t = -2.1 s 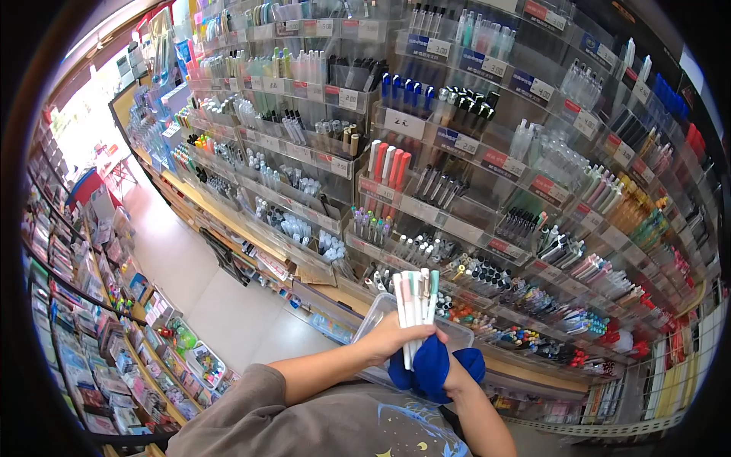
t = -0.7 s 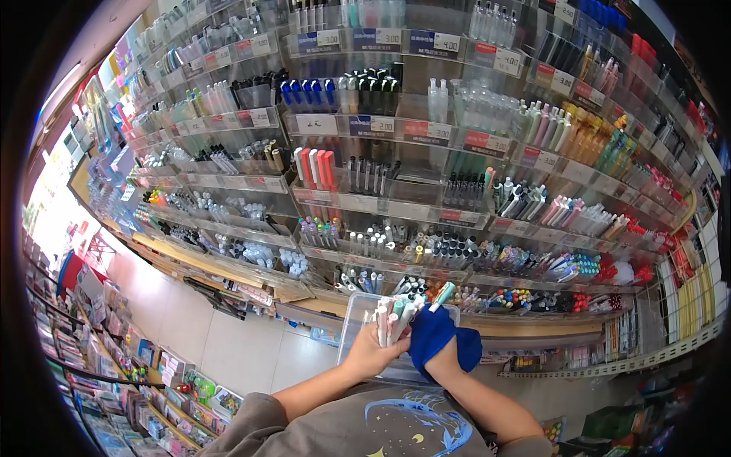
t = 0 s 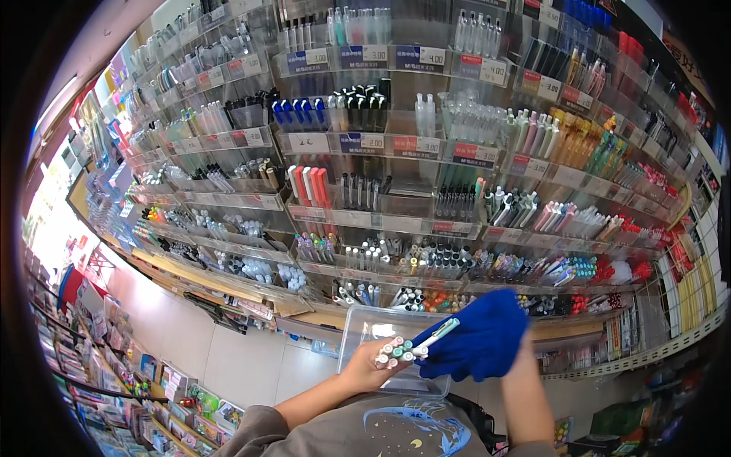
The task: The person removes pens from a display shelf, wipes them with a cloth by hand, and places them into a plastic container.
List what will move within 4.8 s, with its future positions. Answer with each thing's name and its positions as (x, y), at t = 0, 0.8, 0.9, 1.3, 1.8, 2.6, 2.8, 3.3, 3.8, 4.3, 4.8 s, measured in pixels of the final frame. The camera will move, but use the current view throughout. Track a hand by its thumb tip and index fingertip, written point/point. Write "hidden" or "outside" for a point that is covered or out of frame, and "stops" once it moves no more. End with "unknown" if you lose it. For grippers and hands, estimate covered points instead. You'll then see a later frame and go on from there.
blue cloth: (480, 338) (471, 352) (470, 351) (467, 350) (428, 355) (434, 350) (440, 341) (445, 345) (451, 341) stops
bunch of white pastel pens: (395, 353) (385, 359) (386, 359) (384, 355) (380, 338) (359, 308) (391, 316) (406, 338) (388, 321) (384, 334) (389, 332)
left hand: (409, 363)/(411, 351) (401, 365)/(405, 356) (401, 366)/(406, 358) (402, 367)/(402, 359) (402, 354)/(397, 345) (371, 330)/(369, 327) (391, 337)/(386, 324) (403, 363)/(402, 346) (401, 348)/(396, 341) (403, 352)/(403, 349) (404, 350)/(403, 346)
right hand: (505, 294)/(472, 306) (454, 336)/(443, 331) (455, 334)/(443, 331) (452, 336)/(442, 331) (409, 349)/(409, 348) (418, 346)/(412, 341) (423, 327)/(422, 313) (429, 328)/(426, 327) (438, 320)/(438, 324) (440, 316)/(439, 310) (449, 305)/(435, 309)

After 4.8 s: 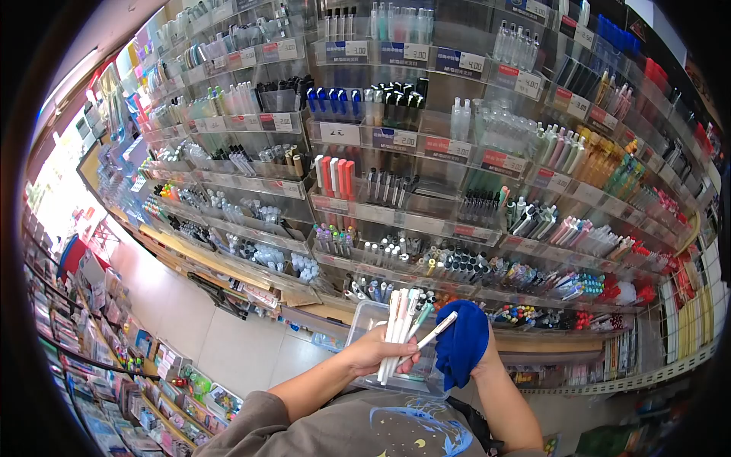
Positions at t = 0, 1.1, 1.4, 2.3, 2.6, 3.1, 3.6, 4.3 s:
blue cloth: (461, 340) (462, 346) (455, 343) (441, 345) (467, 332) (431, 355) (448, 345) (445, 342)
bunch of white pastel pens: (400, 330) (400, 329) (401, 329) (404, 327) (402, 335) (373, 305) (384, 304) (406, 325)
white pen with cream cap: (433, 334) (433, 343) (435, 334) (433, 321) (457, 314) (419, 303) (409, 334) (395, 375)
left hand: (414, 349)/(413, 346) (418, 353)/(415, 346) (422, 349)/(419, 344) (418, 344)/(421, 343) (419, 351)/(419, 349) (401, 321)/(398, 317) (393, 335)/(389, 327) (409, 352)/(405, 336)
right hand: (463, 309)/(448, 311) (458, 322)/(445, 326) (440, 330)/(440, 320) (422, 340)/(423, 334) (457, 306)/(456, 310) (411, 354)/(409, 350) (436, 330)/(433, 327) (430, 328)/(432, 324)

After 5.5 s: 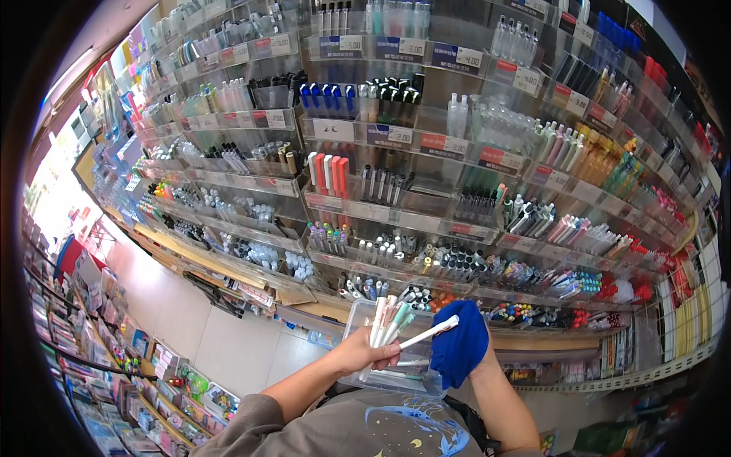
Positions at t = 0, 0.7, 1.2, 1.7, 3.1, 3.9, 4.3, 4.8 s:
bunch of white pastel pens: (386, 324) (396, 336) (402, 338) (401, 340) (396, 333) (394, 335) (394, 336) (400, 329)
white pen with white cap: (427, 334) (434, 339) (438, 332) (442, 327) (438, 319) stops
left hand: (399, 349)/(397, 354) (412, 354)/(410, 358) (416, 353)/(421, 360) (419, 353)/(422, 360) (417, 348)/(416, 355) (413, 346)/(416, 351) (412, 349)/(418, 356) (418, 344)/(423, 351)
right hand: (464, 309)/(448, 310) (460, 309)/(462, 307) (466, 307)/(449, 307) (477, 296)/(460, 295) (455, 307)/(450, 306) (472, 295)/(460, 294) (456, 307)/(445, 301) (465, 301)/(450, 310)

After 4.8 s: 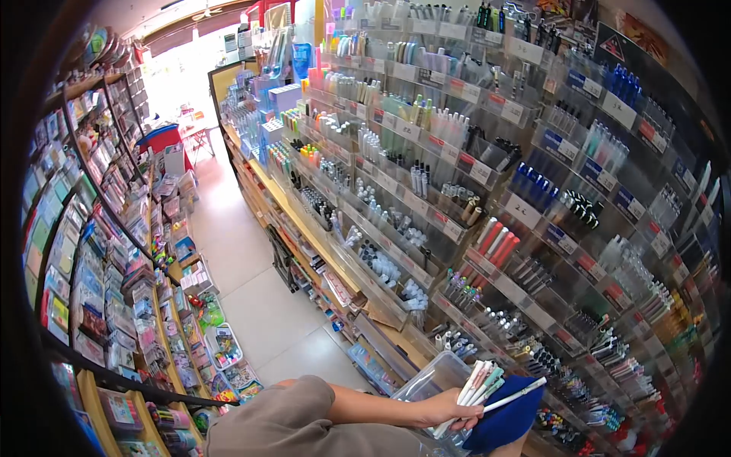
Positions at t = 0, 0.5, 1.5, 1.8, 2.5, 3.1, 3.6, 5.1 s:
blue cloth: (504, 416) (500, 417) (489, 420) (507, 421) (490, 413) (514, 417) stops
bunch of white pastel pens: (474, 391) (476, 376) (432, 319) (449, 331) (471, 386) (460, 367) (458, 378) (470, 394)
white pen with white cap: (512, 396) (516, 397) (466, 371) (459, 386) hidden hidden hidden hidden
left hand: (483, 409)/(479, 417) (484, 391)/(473, 403) (453, 334)/(453, 335) (454, 353)/(447, 358) (464, 408)/(461, 408) (462, 392)/(459, 393) (466, 397)/(464, 400) (476, 407)/(479, 415)
right hand: (533, 392)/(519, 394) (504, 394)/(501, 399) (478, 410)/(480, 413) (521, 397)/(513, 403) (484, 393)/(484, 392) (530, 387)/(514, 389) (528, 391)/(515, 390) (533, 389)/(519, 386)

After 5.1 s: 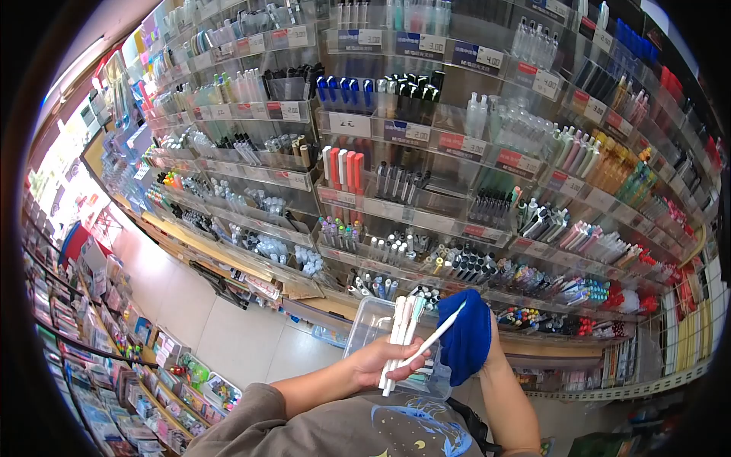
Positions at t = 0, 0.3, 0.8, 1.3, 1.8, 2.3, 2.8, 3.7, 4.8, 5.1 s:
blue cloth: (465, 335) (473, 329) (473, 327) (475, 327) (474, 327) (471, 325) (470, 326) (466, 329) (460, 334) (448, 338)
white pen with mint cap: (434, 337) (441, 331) (438, 331) (438, 329) (439, 327) (436, 328) (439, 325) (438, 328) (447, 316) (440, 318)
right hand: (472, 301)/(454, 304) (477, 295)/(463, 293) (462, 305)/(463, 292) (469, 304)/(465, 288) (462, 305)/(462, 288) (457, 315)/(462, 290) (457, 312)/(457, 292) (475, 296)/(462, 295) (469, 300)/(446, 301) (451, 311)/(434, 318)

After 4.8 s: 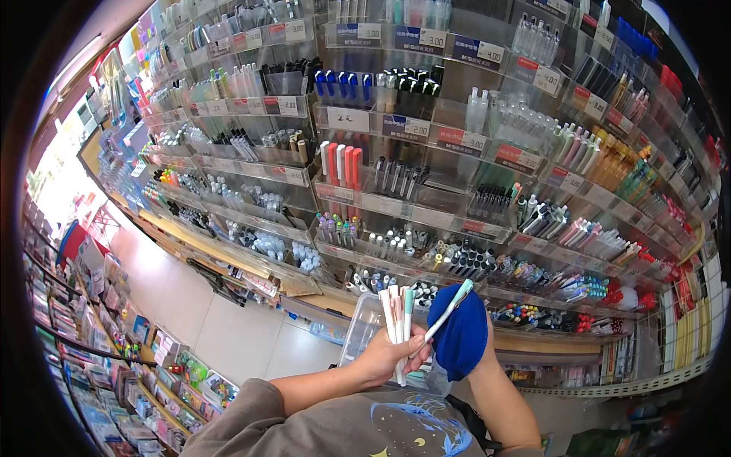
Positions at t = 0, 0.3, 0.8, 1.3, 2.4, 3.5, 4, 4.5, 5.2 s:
blue cloth: (459, 331) (447, 335) (437, 337) (460, 332) (472, 329) (471, 326) (467, 325) stops
bunch of white pastel pens: (397, 324) (399, 323) (348, 278) (410, 336) (385, 310) (388, 325) (390, 327) (388, 328) (385, 319)
white pen with mint cap: (447, 313) (439, 315) (398, 314) hidden hidden hidden hidden hidden hidden
left hand: (423, 337)/(425, 340) (423, 333)/(423, 336) (379, 291)/(383, 291) (399, 351)/(398, 341) (403, 328)/(405, 332) (406, 334)/(411, 345) (410, 336)/(413, 347) (408, 339)/(411, 351) (403, 335)/(406, 341)
right hand: (469, 297)/(446, 298) (451, 308)/(434, 315) (414, 343)/(418, 345) (466, 296)/(454, 298) (478, 289)/(464, 296) (476, 293)/(466, 289) (459, 299)/(461, 287) (470, 296)/(461, 292) (464, 302)/(457, 296)

